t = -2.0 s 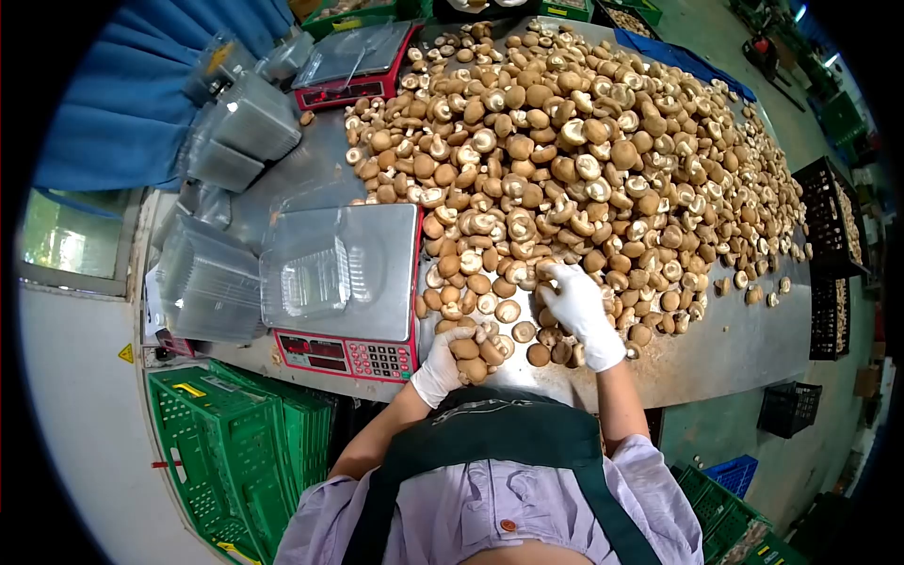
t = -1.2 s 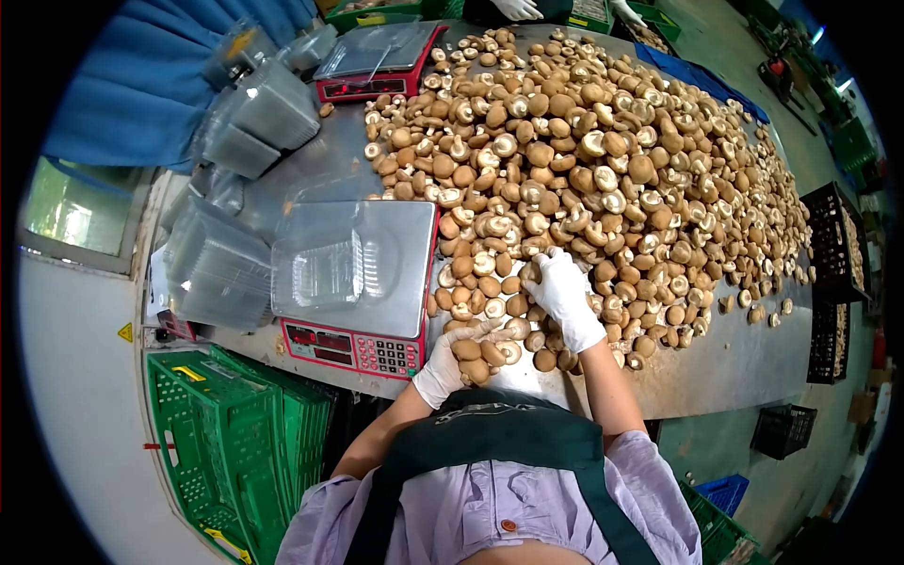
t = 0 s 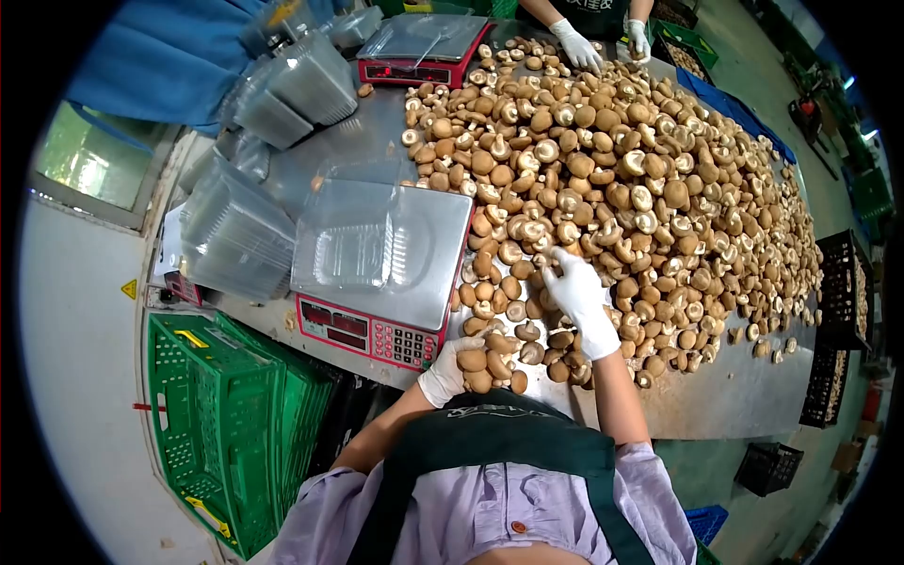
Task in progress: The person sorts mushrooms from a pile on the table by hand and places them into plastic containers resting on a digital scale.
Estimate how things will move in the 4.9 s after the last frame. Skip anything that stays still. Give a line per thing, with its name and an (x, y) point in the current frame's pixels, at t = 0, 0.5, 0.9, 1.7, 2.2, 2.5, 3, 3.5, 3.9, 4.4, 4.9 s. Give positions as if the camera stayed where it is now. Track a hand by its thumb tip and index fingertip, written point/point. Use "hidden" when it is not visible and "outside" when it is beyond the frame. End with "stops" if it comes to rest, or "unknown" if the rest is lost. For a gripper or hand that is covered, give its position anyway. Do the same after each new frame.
handful of brown mushrooms: (486, 363) (491, 359) (477, 366) (339, 276) (355, 242) stops
left hand: (477, 337)/(504, 331) (484, 333)/(508, 331) (469, 340)/(498, 332) (324, 278)/(324, 232) (389, 255)/(382, 237) (539, 281)/(533, 241) (533, 342)/(544, 314) (550, 341)/(559, 314) (534, 314)/(541, 287) (583, 308)/(586, 291) (571, 319)/(580, 301)
right hand: (543, 268)/(547, 249) (546, 318)/(547, 291) (507, 301)/(503, 280) (570, 299)/(575, 286) (585, 313)/(590, 304) (566, 292)/(589, 265) (553, 353)/(556, 337) (598, 329)/(611, 306) (627, 323)/(629, 304) (657, 347)/(655, 341) (610, 327)/(616, 320)

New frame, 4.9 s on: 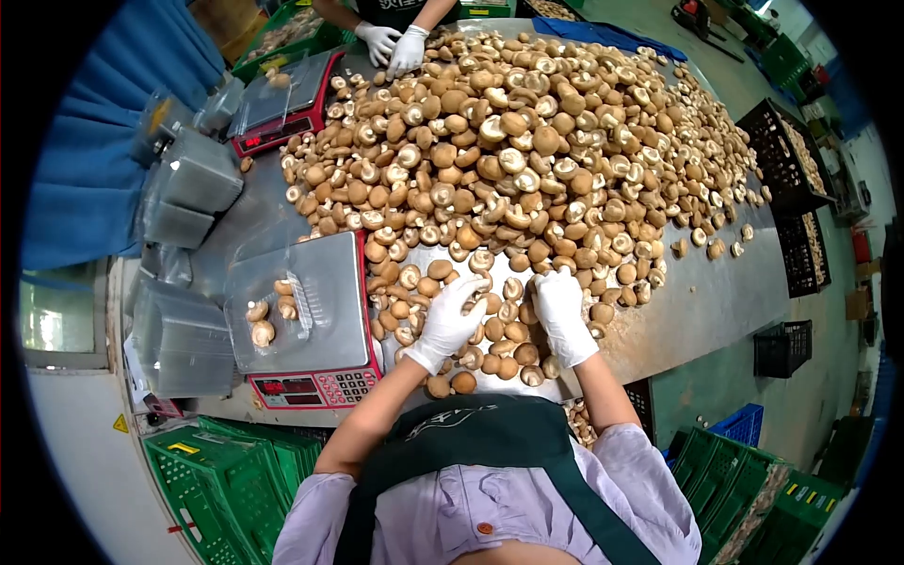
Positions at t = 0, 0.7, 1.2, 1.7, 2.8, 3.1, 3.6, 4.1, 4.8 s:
handful of brown mushrooms: hidden (477, 346) (471, 345) (479, 363) (481, 374) (479, 365) (470, 366) (489, 369) (447, 358)
left hand: (483, 307)/(485, 285) (482, 330)/(494, 327) (448, 312)/(486, 314) (476, 337)/(502, 338) (472, 341)/(508, 353) (454, 329)/(497, 341) (446, 326)/(484, 335) (479, 340)/(511, 353) (420, 323)/(464, 323)
right hand: (537, 295)/(541, 286) (533, 284)/(541, 275) (482, 330)/(487, 312) (568, 277)/(579, 260) (587, 255)/(607, 232) (576, 272)/(595, 254) (538, 319)/(541, 302) (520, 340)/(502, 337) (532, 395)/(531, 373)

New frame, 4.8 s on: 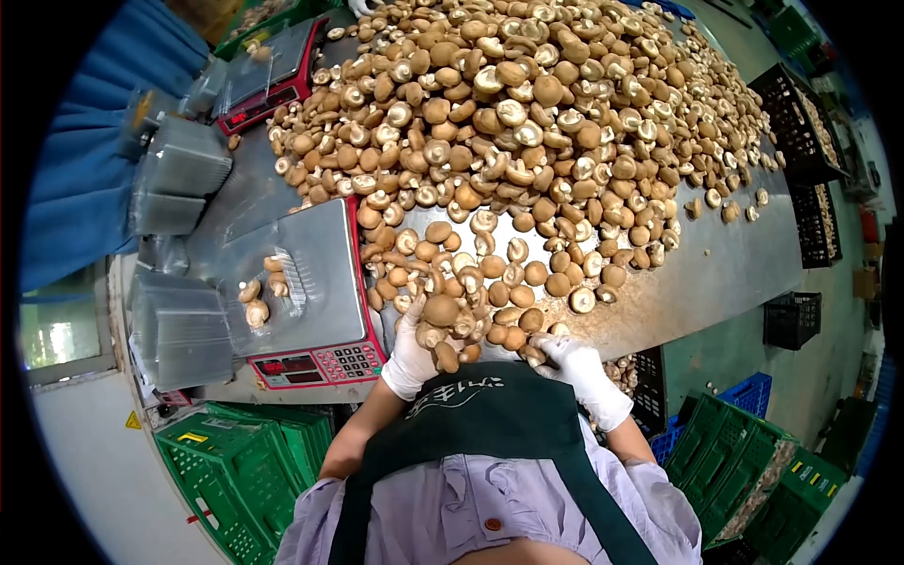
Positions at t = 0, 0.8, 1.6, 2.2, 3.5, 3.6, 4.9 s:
handful of brown mushrooms: (448, 328) (373, 319) (265, 282) stops
left hand: (417, 292)/(465, 290) (313, 295)/(363, 286) (317, 307)/(310, 291) (454, 322)/(433, 287) (445, 312)/(429, 288) (436, 291)/(421, 268) (455, 248)/(453, 218)
right hand: (540, 365)/(539, 342) (510, 324)/(506, 304) (453, 369)/(432, 352) (487, 289)/(479, 266) (471, 288)/(470, 266) (477, 286)/(475, 268) (488, 238)/(476, 215)

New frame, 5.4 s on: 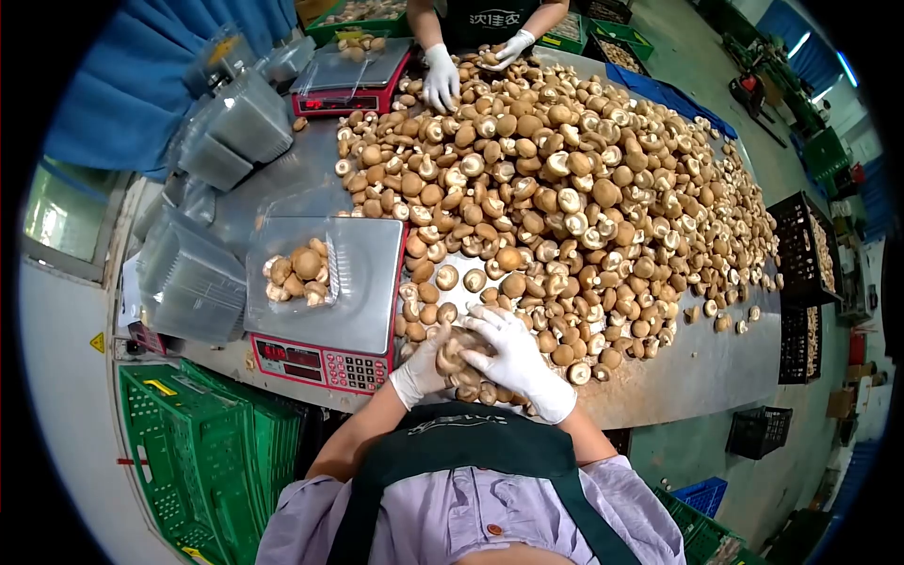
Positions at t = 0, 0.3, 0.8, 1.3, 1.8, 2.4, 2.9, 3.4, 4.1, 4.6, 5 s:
handful of brown mushrooms: (460, 355) (466, 361) (465, 353) (284, 270) (283, 276) (283, 276) (283, 276) (283, 276) (283, 276) hidden hidden
brown shiitake mushroom: hidden hidden hidden hidden hidden (472, 324) (442, 287) (313, 292) (317, 291) (342, 289) (519, 334)
left hand: (444, 320)/(483, 332) (444, 324)/(482, 335) (456, 329)/(483, 324) (283, 275)/(248, 250) (221, 292)/(212, 280) (219, 307)/(223, 295) (242, 278)/(240, 266) (264, 282)/(252, 263) (226, 232)/(235, 224) (286, 277)/(271, 244) (291, 279)/(275, 239)
right hand: (469, 346)/(474, 322) (544, 299)/(549, 278) (484, 349)/(474, 330) (494, 376)/(490, 361) (493, 406)/(479, 398) (470, 316)/(473, 315) (445, 291)/(441, 285) (310, 290)/(309, 280) (353, 258)/(354, 247) (326, 309)/(327, 288) (506, 346)/(523, 327)

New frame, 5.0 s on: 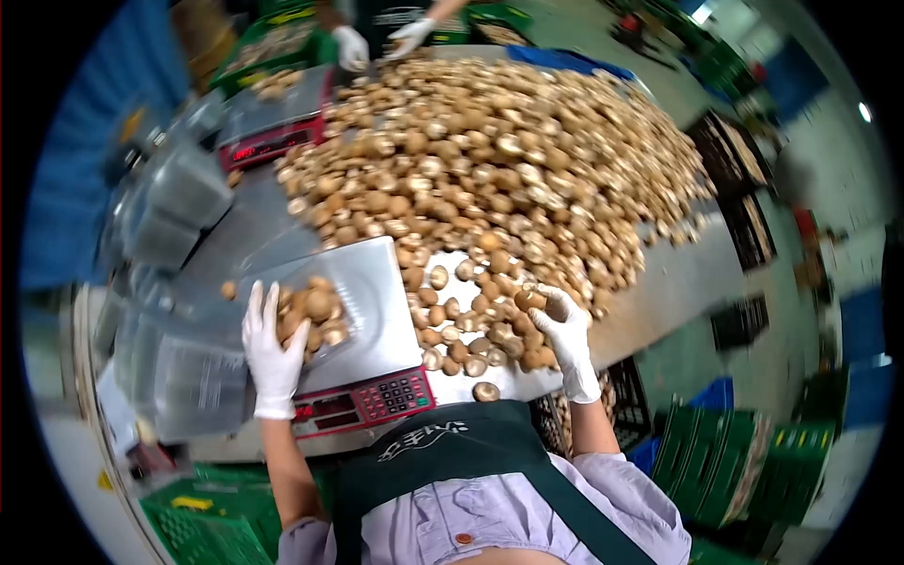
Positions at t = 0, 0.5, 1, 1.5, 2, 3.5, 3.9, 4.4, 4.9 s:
clear plastic clamshell container: (308, 314) (308, 314) (308, 314) (308, 314) (308, 314) (314, 319) (314, 315) (343, 354) (331, 347)
brown shiitake mushroom: (530, 299) (713, 357) hidden hidden hidden hidden hidden hidden hidden
left hand: (304, 326)/(276, 289) (310, 331)/(295, 303) (310, 331)/(295, 306) (320, 329)/(301, 301) (262, 329)/(253, 314) (253, 346)/(235, 322) (288, 375)/(290, 374) (293, 380)/(270, 363) (267, 403)/(262, 359)
right hand: (529, 311)/(535, 291) (712, 354)/(719, 355) (677, 324)/(685, 319) (576, 194)/(581, 183) (549, 159)/(542, 154) (381, 268)/(375, 252) (374, 308)/(370, 303) (377, 321)/(370, 316) (371, 350)/(365, 336)

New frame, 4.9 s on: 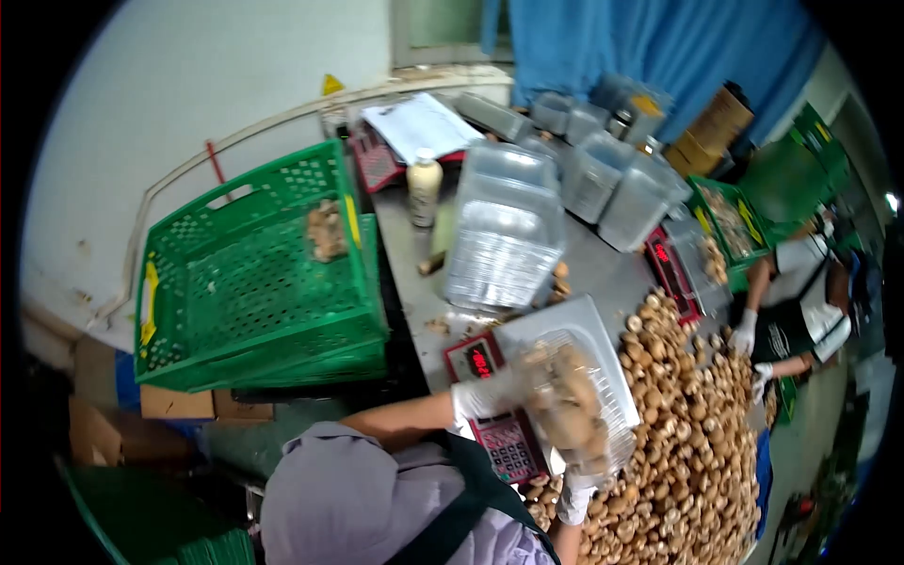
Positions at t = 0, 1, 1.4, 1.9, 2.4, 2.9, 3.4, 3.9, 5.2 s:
clear plastic clamshell container: (568, 405) (294, 246) (284, 239) stops
clear plastic clamshell container: hidden hidden (519, 244) (527, 253) (546, 122) (582, 379) (604, 406) stops
left hand: (530, 362)/(553, 345) (277, 235)/(281, 240) (428, 197)/(436, 179) (506, 234)/(505, 231) (502, 121)/(499, 118) (541, 389)/(555, 379) (527, 523)/(552, 521) (531, 530)/(568, 524) (544, 533)/(564, 514)
right hand: (568, 439)/(580, 432) (576, 454)/(578, 449) (577, 456)/(580, 451) (580, 479)/(581, 473) (570, 483)/(569, 480) (546, 516)/(545, 516) (513, 540)/(518, 541) (543, 551)/(544, 551) (608, 546)/(617, 531)

